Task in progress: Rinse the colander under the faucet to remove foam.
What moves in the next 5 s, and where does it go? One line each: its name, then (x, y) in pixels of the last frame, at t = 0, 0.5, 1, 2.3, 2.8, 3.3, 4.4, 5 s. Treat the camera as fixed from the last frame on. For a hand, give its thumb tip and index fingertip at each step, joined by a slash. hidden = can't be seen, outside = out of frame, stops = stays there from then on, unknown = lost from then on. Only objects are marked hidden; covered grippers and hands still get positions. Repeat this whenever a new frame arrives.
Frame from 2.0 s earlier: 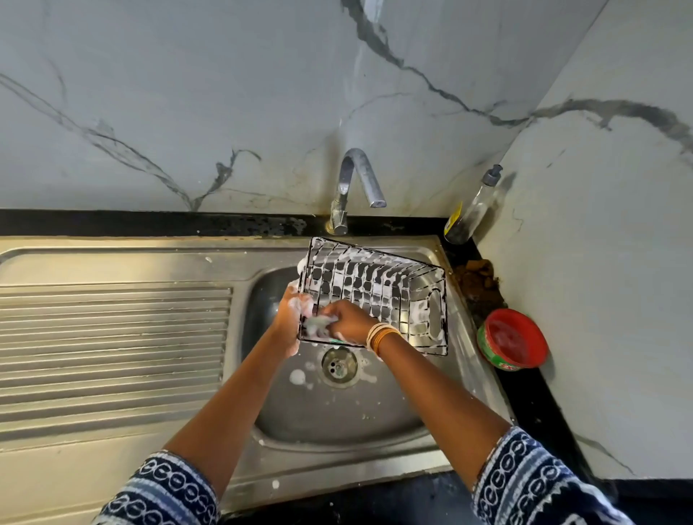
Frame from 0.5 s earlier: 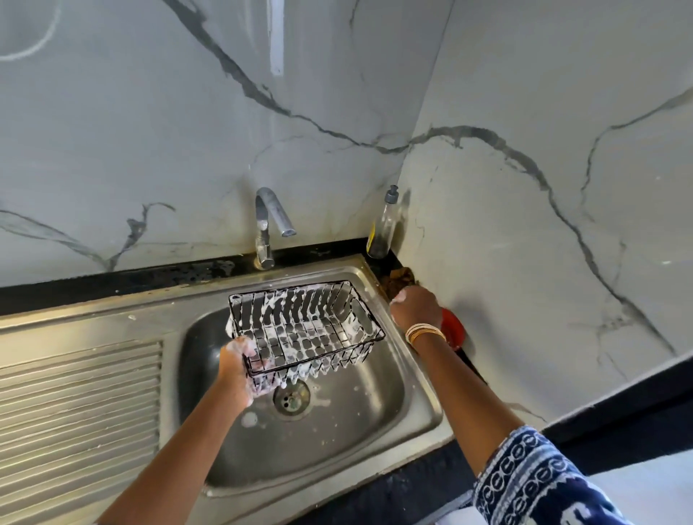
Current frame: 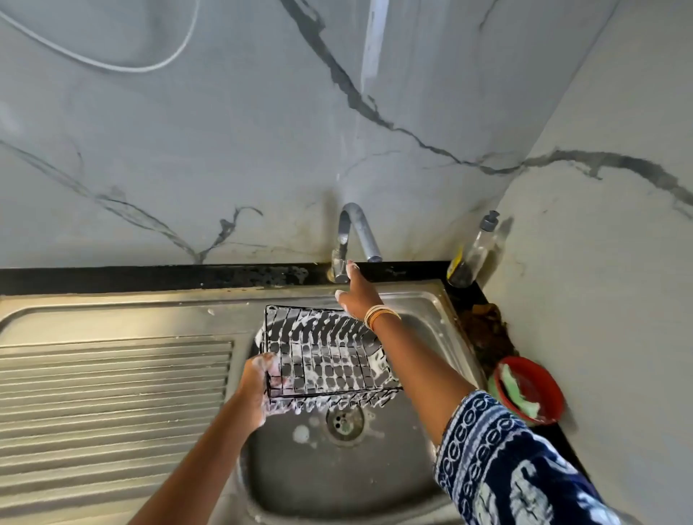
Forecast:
black wire basket colander: (329, 359) (319, 347) (354, 355) (356, 348) (352, 335) (352, 337) (352, 328) (358, 337)
left hand: (276, 362)/(278, 365) (276, 345)/(277, 353) (364, 327)/(321, 328) (335, 288)/(339, 290) (321, 272)/(328, 279) (342, 269)/(334, 288) (338, 263)/(324, 290) (364, 264)/(368, 293)
right hand: (341, 297)/(347, 263) (341, 283)/(333, 286) (346, 286)/(342, 294) (348, 272)/(352, 288) (374, 270)/(383, 281) (376, 269)/(384, 292) (375, 265)/(385, 286) (366, 263)/(367, 281)

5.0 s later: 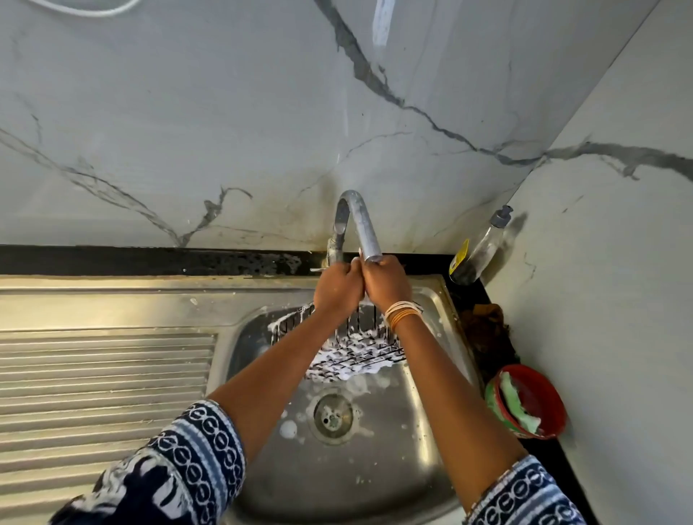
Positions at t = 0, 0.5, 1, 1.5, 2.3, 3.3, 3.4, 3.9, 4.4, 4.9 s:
black wire basket colander: (349, 339) (354, 328) (345, 332) (352, 331) (355, 320) (338, 347) (336, 344) (347, 337) (361, 341) (341, 331)
left hand: (359, 259)/(362, 291) (352, 255)/(340, 284) (346, 257)/(339, 286) (344, 247)/(332, 277) (299, 270)/(279, 279) (332, 275)/(327, 308) (330, 269)/(327, 304) (340, 268)/(341, 286) (347, 259)/(337, 284) (325, 263)/(314, 290)
right hand: (361, 258)/(362, 279) (376, 268)/(383, 296) (349, 257)/(351, 277) (363, 263)/(365, 300) (312, 307)/(333, 270) (344, 271)/(358, 288) (347, 264)/(361, 287) (356, 256)/(362, 285) (394, 273)/(407, 297) (357, 261)/(361, 286)

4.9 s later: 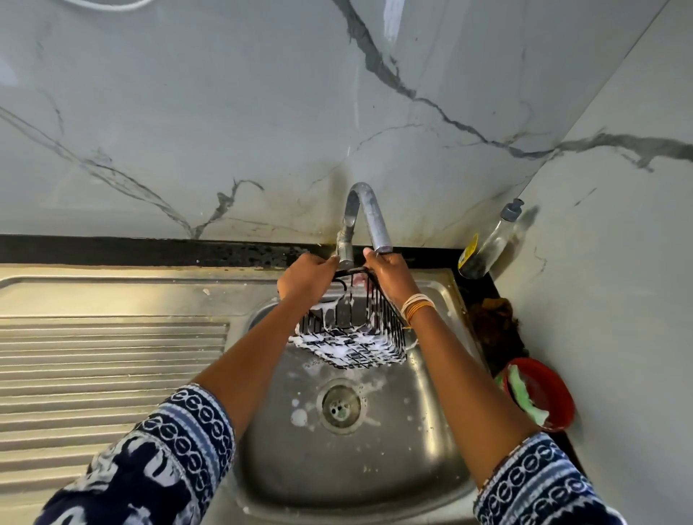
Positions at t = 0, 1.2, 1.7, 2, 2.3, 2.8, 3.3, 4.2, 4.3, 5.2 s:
black wire basket colander: (351, 322) (379, 317) (366, 308) (367, 303) (358, 297) (359, 303) (360, 308) (358, 323) (365, 322) (371, 327)
left hand: (335, 255)/(324, 282) (363, 244)/(347, 264) (321, 258)/(308, 263) (319, 252)/(307, 256) (312, 249)/(298, 251) (315, 254)/(301, 257) (323, 254)/(307, 259) (370, 249)/(368, 274) (367, 246)/(372, 270) (385, 257)/(371, 282)
right hand: (367, 253)/(370, 277) (378, 251)/(383, 280) (338, 283)/(352, 254) (329, 287)/(347, 256) (356, 299)/(364, 262) (373, 272)/(391, 251) (371, 245)/(379, 271) (384, 245)/(388, 267) (383, 247)/(382, 269) (399, 261)/(396, 286)

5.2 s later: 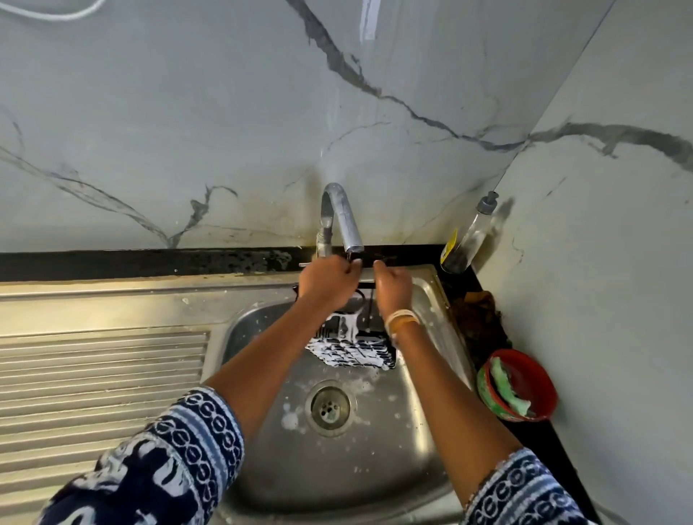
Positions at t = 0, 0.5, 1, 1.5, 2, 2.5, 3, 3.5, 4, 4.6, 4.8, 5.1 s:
black wire basket colander: (350, 326) (345, 316) (325, 312) (313, 334) (321, 325) (321, 336) (321, 334) (321, 349) (324, 335) (323, 317) (338, 315) (330, 313)
left hand: (361, 255)/(348, 281) (327, 234)/(323, 262) (301, 245)/(286, 281) (316, 269)/(310, 303) (305, 256)/(308, 279) (296, 268)/(277, 281) (295, 260)/(279, 277) (325, 269)/(320, 303) (302, 257)/(289, 286) (291, 242)/(290, 272) (298, 242)/(296, 275) (299, 249)/(284, 283)
right hand: (375, 258)/(373, 283) (337, 251)/(337, 282) (330, 258)/(343, 281) (320, 259)/(333, 273) (329, 249)/(333, 272) (334, 255)/(336, 271) (349, 273)/(354, 260) (327, 267)/(335, 288) (315, 277)/(309, 284) (347, 260)/(350, 285) (306, 259)/(310, 272) (352, 256)/(362, 277)

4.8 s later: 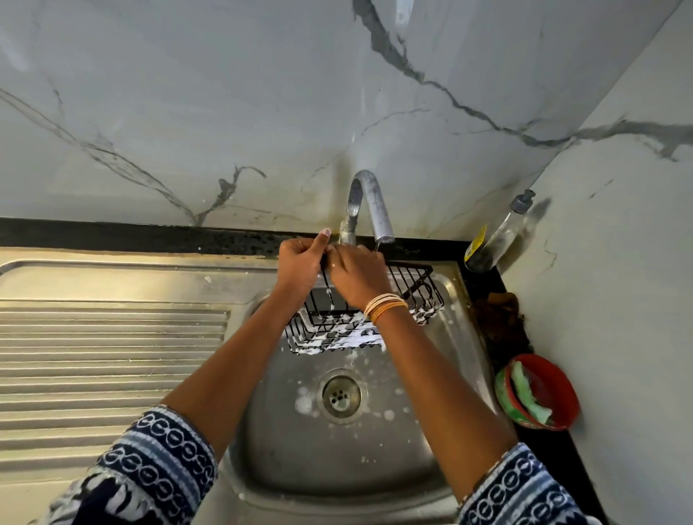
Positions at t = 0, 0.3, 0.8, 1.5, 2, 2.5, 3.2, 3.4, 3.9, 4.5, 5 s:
black wire basket colander: (361, 306) (352, 303) (333, 309) (341, 314) (340, 315) (341, 311) (342, 321) (344, 322) (346, 318) (355, 308) (358, 305)
left hand: (325, 230)/(322, 263) (325, 237)/(308, 270) (353, 243)/(346, 277) (334, 244)/(330, 254) (313, 248)/(308, 258) (317, 247)/(307, 258) (324, 248)/(313, 260) (339, 242)/(329, 269) (340, 253)/(331, 289) (330, 234)/(327, 263) (344, 242)/(329, 269)
right hand: (332, 248)/(334, 261) (378, 248)/(386, 270) (363, 238)/(368, 261) (334, 249)/(337, 257) (352, 288)/(346, 258) (347, 286)/(336, 261) (347, 269)/(354, 286) (352, 266)/(364, 291) (356, 255)/(354, 261) (367, 252)/(367, 273) (369, 243)/(380, 265)

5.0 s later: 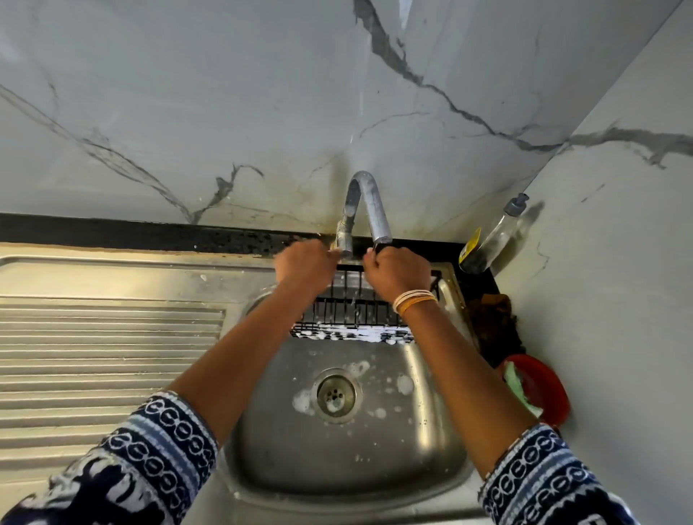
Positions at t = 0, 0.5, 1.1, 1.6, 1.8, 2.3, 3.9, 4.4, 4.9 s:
black wire basket colander: (355, 304) (341, 314) (338, 312) (339, 316) (340, 316) (354, 315) (364, 290) (366, 287) (374, 285)
left hand: (342, 242)/(327, 269) (340, 250)/(342, 285) (327, 241)/(316, 264) (308, 256)/(301, 263) (303, 256)/(299, 262) (284, 268)/(295, 282) (321, 289)/(313, 295) (322, 280)/(309, 280) (336, 279)/(324, 282)
right hand: (366, 243)/(377, 265) (350, 244)/(357, 262) (353, 258)/(360, 252) (342, 288)/(343, 256) (359, 268)/(373, 242) (377, 260)/(376, 281) (367, 272)/(393, 243) (346, 274)/(369, 240) (335, 273)/(351, 235)

